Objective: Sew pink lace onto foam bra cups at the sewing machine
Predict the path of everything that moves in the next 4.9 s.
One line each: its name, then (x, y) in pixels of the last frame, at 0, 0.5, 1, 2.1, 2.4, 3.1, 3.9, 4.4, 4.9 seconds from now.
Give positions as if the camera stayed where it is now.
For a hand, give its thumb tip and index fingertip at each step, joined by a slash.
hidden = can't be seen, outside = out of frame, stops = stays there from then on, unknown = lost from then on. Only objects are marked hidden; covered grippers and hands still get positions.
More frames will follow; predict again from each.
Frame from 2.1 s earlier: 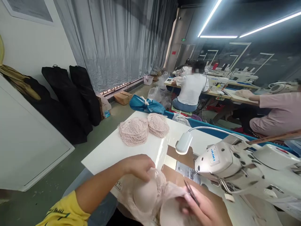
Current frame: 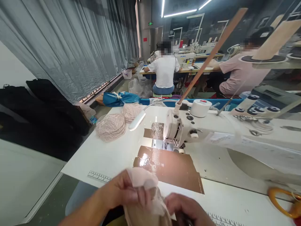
black thread snips: (183, 219) (152, 160) (133, 159) (217, 174) stops
pink lace bra cup: (142, 188) (122, 163) (118, 163) (130, 148) (110, 154) (100, 157) stops
pink lace bra cup: (155, 215) (135, 172) (129, 183) hidden hidden (149, 185) (154, 196) (154, 191) (149, 187)
left hand: (134, 198)/(143, 203) (126, 155)/(132, 151) (129, 176)/(138, 166) (135, 158)/(137, 151) (117, 163)/(119, 155) (132, 179)/(133, 176) (140, 221)/(155, 171) (145, 196)/(152, 192) (150, 181)/(148, 187)
right hand: (168, 216)/(163, 206) (149, 161)/(143, 160) (130, 160)/(141, 171) unknown

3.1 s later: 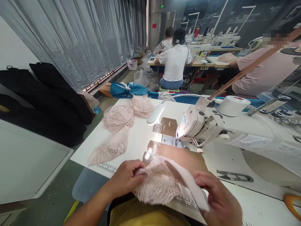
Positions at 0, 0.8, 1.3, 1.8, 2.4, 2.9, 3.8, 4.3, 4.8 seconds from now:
pink lace bra cup: (165, 182) (174, 195) (170, 188) (165, 184) (165, 184) (168, 171) (154, 188) (157, 189) (158, 191)
left hand: (145, 174)/(145, 170) (164, 222)/(172, 168) (163, 194)/(168, 189) (168, 179)/(163, 184) (156, 162)/(156, 176) (156, 171)/(168, 167) (160, 193)/(161, 177) (160, 181)/(160, 175) (161, 175)/(159, 180)
right hand: (197, 188)/(197, 189) (164, 188)/(164, 197) (178, 174)/(176, 158) (178, 176)/(179, 185) (178, 177)/(176, 183) (178, 173)/(174, 174) (163, 181)/(164, 188) (162, 177)/(167, 187) (164, 175)/(164, 180)

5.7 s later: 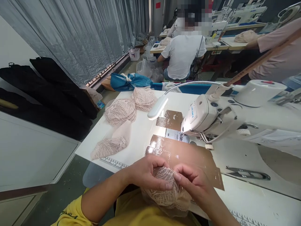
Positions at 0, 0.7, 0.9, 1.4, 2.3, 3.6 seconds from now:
pink lace bra cup: (166, 190) (160, 133) (159, 140) (171, 150) (168, 141) (162, 137)
left hand: (171, 189)/(167, 179) (158, 134)/(155, 140) (172, 147)/(174, 150) (183, 155)/(175, 159) (180, 143)/(182, 141) (174, 142)/(173, 130)
right hand: (174, 173)/(177, 183) (206, 162)/(203, 163) (195, 154)/(189, 153) (191, 157)/(179, 151) (191, 151)/(180, 143) (191, 150)/(182, 144)

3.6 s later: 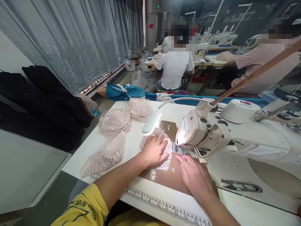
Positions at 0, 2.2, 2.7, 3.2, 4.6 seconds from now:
pink lace bra cup: (157, 151) (119, 159) (109, 155) stops
pink lace bra cup: hidden hidden (156, 224) outside (166, 215)
left hand: (169, 154)/(168, 142) (125, 171)/(126, 160) (146, 206)/(157, 204) outside/(177, 186) (150, 186)/(150, 206)

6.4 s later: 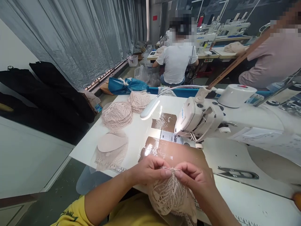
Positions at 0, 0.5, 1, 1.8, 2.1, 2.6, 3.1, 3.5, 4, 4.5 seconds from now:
pink lace bra cup: (171, 193) (136, 130) (158, 141) (159, 144) (160, 142) (161, 138) (160, 161) (166, 164) (162, 160) (158, 150)
left hand: (173, 174)/(171, 178) (143, 127)/(140, 133) (171, 156)/(171, 156) (172, 145)/(173, 145) (173, 143)/(175, 142) (170, 141)/(173, 136) (163, 159)/(171, 163) (170, 158)/(175, 151) (168, 151)/(175, 142) (167, 156)/(168, 152)
right hand: (174, 170)/(175, 176) (193, 162)/(191, 163) (184, 153)/(174, 150) (188, 153)/(176, 144) (189, 154)/(176, 144) (188, 153)/(175, 145) (185, 152)/(178, 150) (185, 152)/(176, 147) (183, 150)/(175, 145) (187, 152)/(179, 149)

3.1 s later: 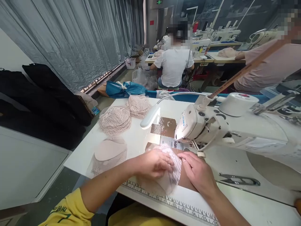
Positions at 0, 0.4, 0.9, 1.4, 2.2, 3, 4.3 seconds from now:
pink lace bra cup: (161, 169) (166, 172) (162, 167) (158, 157) stops
left hand: (164, 167)/(172, 171) (171, 166)/(176, 157) (168, 157)/(175, 148) (168, 163)/(169, 159) (167, 165)/(165, 165) (170, 172)/(174, 169) (165, 161)/(174, 154)
right hand: (186, 159)/(178, 156) (185, 159)/(176, 153) (184, 157)/(175, 151) (188, 158)/(179, 155) (183, 178)/(173, 171) (183, 179)/(175, 171) (190, 174)/(176, 168)

